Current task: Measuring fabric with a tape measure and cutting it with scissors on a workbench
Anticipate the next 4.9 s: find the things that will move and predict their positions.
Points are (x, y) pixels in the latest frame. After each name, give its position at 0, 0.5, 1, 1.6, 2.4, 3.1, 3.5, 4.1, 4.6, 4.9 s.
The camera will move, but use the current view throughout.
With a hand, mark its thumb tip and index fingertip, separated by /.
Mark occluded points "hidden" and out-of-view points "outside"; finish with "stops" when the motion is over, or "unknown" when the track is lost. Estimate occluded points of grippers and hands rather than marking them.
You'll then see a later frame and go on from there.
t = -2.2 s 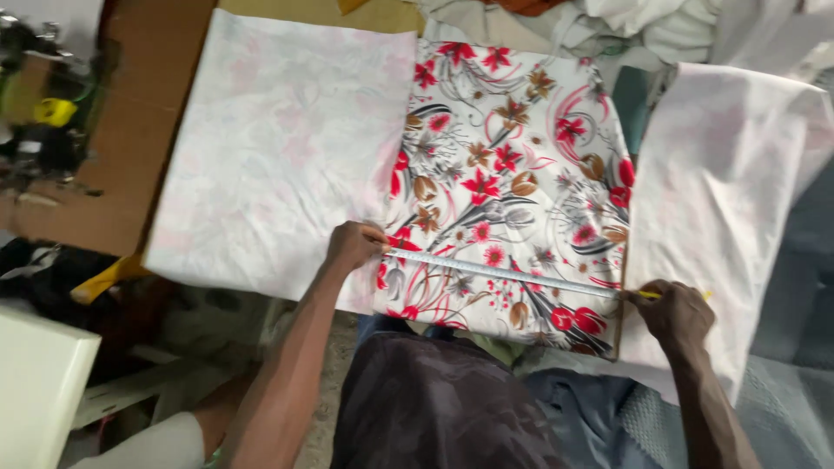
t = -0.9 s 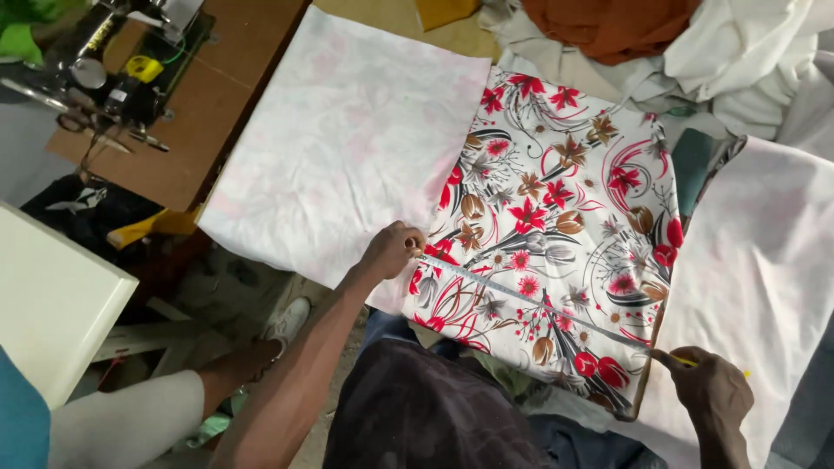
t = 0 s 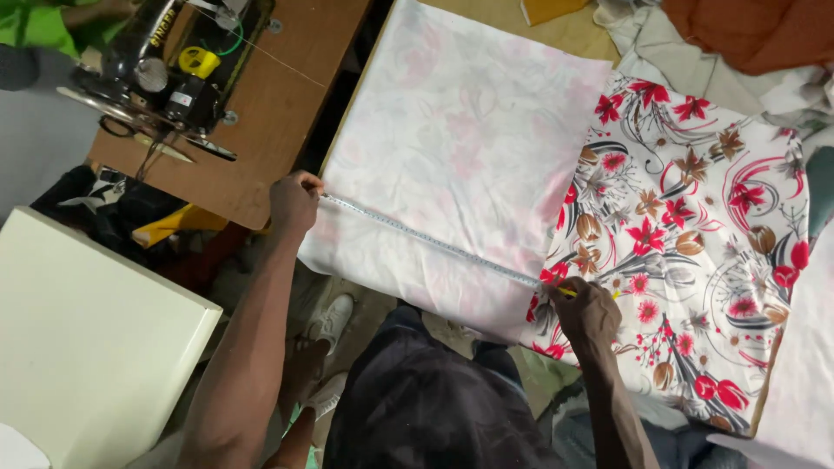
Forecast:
yellow tape measure: (566, 292) (559, 290) (557, 287) (551, 281) (575, 336) (808, 353) (813, 372) stops
tailor's scissors: (143, 137) (143, 137) (143, 137) (143, 137) (143, 137) (143, 137) (143, 137) (143, 137) (143, 137) (171, 174)
left hand: (320, 193)/(324, 190) (313, 194)/(315, 192) (313, 196)/(314, 193) (312, 190)/(310, 188) (494, 277)/(495, 259) (515, 333)/(508, 329) (501, 301)/(499, 290) (289, 193)/(291, 198) (186, 186)/(181, 188) (211, 214)/(214, 224)
right hand: (550, 290)/(560, 290) (540, 287)/(549, 285) (540, 287)/(548, 285) (534, 277)/(546, 279) (570, 312)/(567, 323) (777, 330)/(817, 339) (616, 339)/(656, 324) (489, 318)/(508, 296) (510, 384)/(518, 374) (503, 363)/(508, 355)

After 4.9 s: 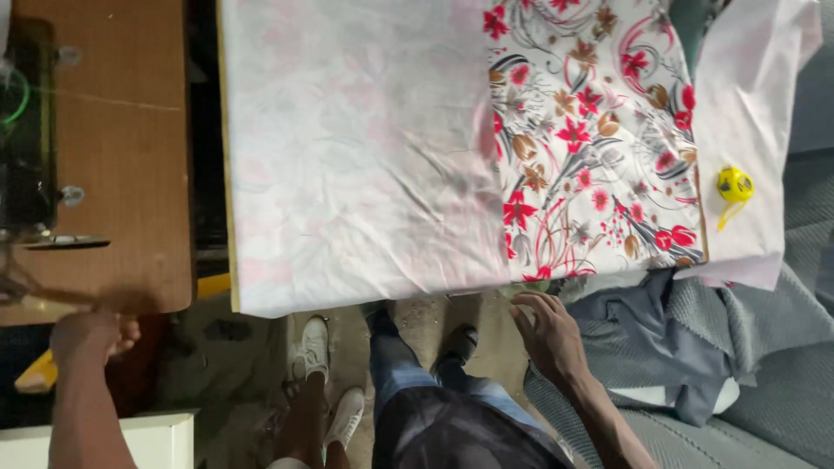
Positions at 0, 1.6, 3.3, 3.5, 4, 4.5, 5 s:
tailor's scissors: (39, 300) (612, 435) outside outside outside outside outside
floral fabric with white reverse: (489, 137) (489, 137) (460, 224) (456, 215) (473, 224) (481, 232) (481, 240)
left hand: (119, 316)/(129, 325) (476, 392)/(473, 390) (451, 365)/(442, 358) (456, 376)/(448, 371) (487, 412)/(476, 406) (492, 425)/(488, 430) (498, 431)/(495, 430)
right hand: (512, 312)/(512, 302) (601, 403)/(583, 393) outside outside outside outside outside

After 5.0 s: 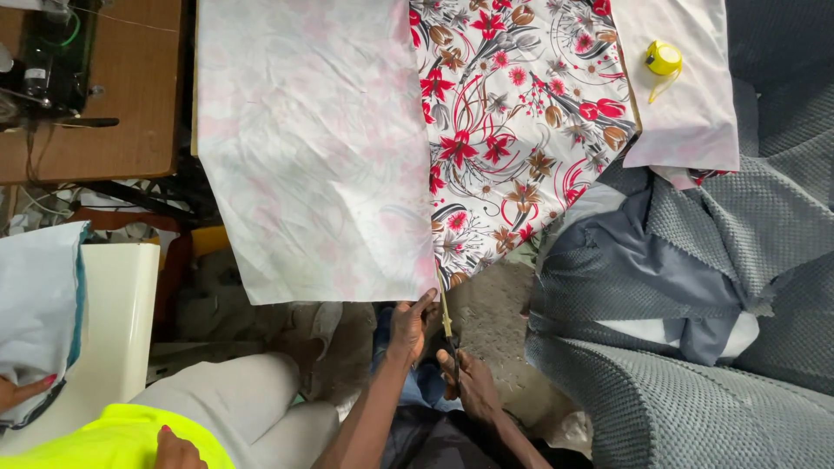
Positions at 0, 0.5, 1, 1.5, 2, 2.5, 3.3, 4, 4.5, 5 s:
tailor's scissors: (447, 324) (445, 318) (445, 303) (445, 280) (444, 252) (439, 231) (437, 207) (430, 177) (434, 184) (434, 185)
floral fabric with white reverse: (417, 124) (415, 122) (415, 115) (415, 111) (415, 105) (415, 105) (416, 100) (412, 80) (407, 33) (407, 33)
left hand: (435, 291)/(436, 297) (434, 292)/(433, 288) (434, 291)/(433, 294) (435, 293)/(433, 304) (435, 294)/(434, 307) (434, 297)/(431, 310) (430, 300)/(433, 307) (424, 299)/(424, 305) (333, 125)/(314, 114) (310, 102)/(282, 74)
right hand: (438, 350)/(454, 378) (435, 344)/(449, 375) (435, 326)/(448, 358) (433, 306)/(449, 332) (432, 280)/(453, 305) (429, 250)/(441, 281) (428, 228)/(442, 257) (421, 197)/(435, 227) (422, 208)/(428, 228) (423, 208)/(438, 228)

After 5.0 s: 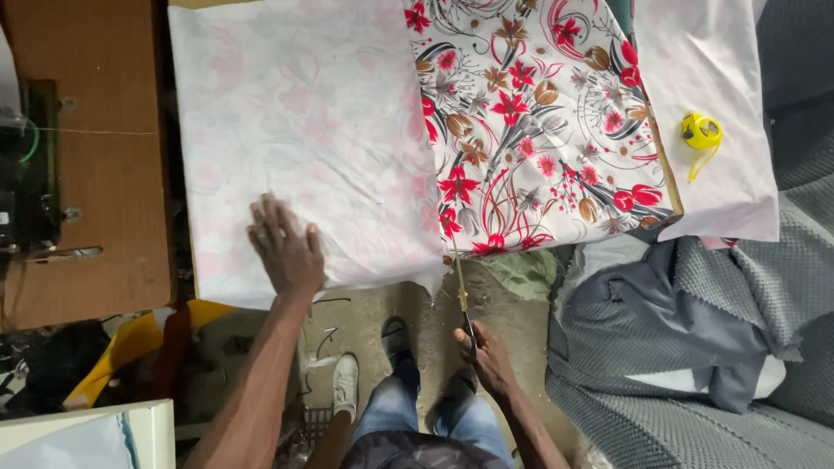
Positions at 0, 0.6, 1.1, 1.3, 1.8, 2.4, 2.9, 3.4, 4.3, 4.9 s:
tailor's scissors: (463, 300) (462, 302) (455, 297) (458, 298) (460, 302) (462, 290) (458, 269) (456, 254) (455, 237) (453, 233)
left hand: (319, 226)/(284, 199) (450, 237)/(442, 203) (446, 237)/(440, 201) (446, 237)/(440, 200) (446, 237)/(438, 199) (446, 236)/(436, 199) (445, 237)/(441, 200) (446, 235)/(439, 199) (440, 230)/(433, 195) (428, 167)/(422, 127)
right hand: (456, 331)/(472, 348) (455, 332)/(472, 349) (450, 328)/(456, 348) (451, 329)/(459, 350) (450, 329)/(459, 351) (453, 316)/(469, 341) (451, 298)/(468, 324) (450, 281)/(463, 312) (447, 262)/(468, 279) (446, 259)/(470, 276)

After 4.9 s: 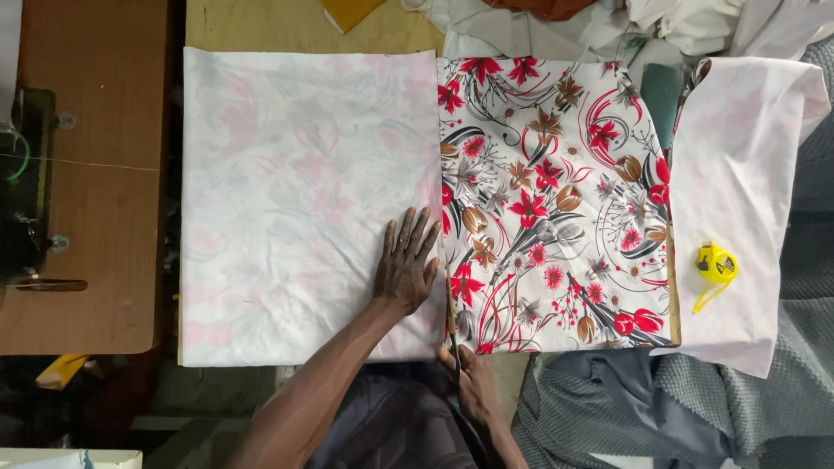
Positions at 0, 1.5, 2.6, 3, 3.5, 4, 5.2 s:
tailor's scissors: (451, 322) (448, 278) (448, 248) (449, 228) (449, 206) (447, 181) (445, 122)
right hand: (438, 350)/(460, 370) (437, 302)/(449, 330) (432, 273)/(443, 298) (433, 250)/(444, 280) (437, 229)/(450, 258) (432, 203)/(447, 242) (441, 141)/(449, 169)

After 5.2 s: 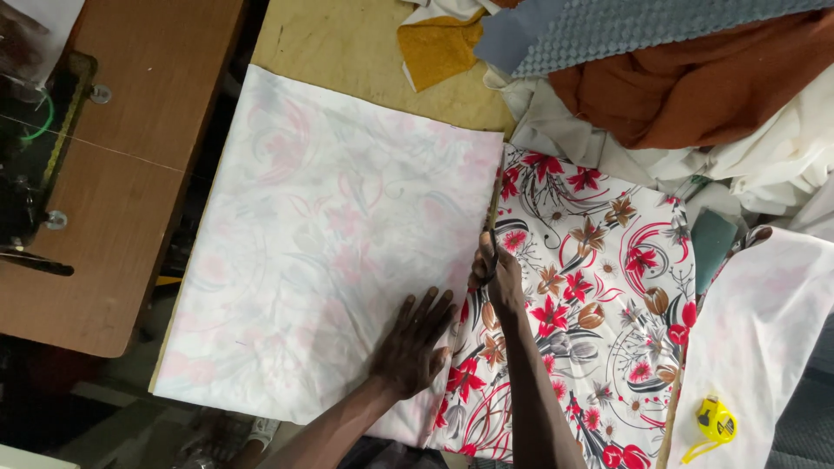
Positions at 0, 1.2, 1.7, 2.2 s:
tailor's scissors: (493, 215) (496, 239) (520, 422) (488, 438)
left hand: (446, 348)/(455, 305) (446, 349)/(454, 307) (216, 187)/(187, 183) unknown
right hand: (483, 233)/(483, 262) (474, 274)/(480, 295) (489, 438)/(494, 467) (462, 453)/outside

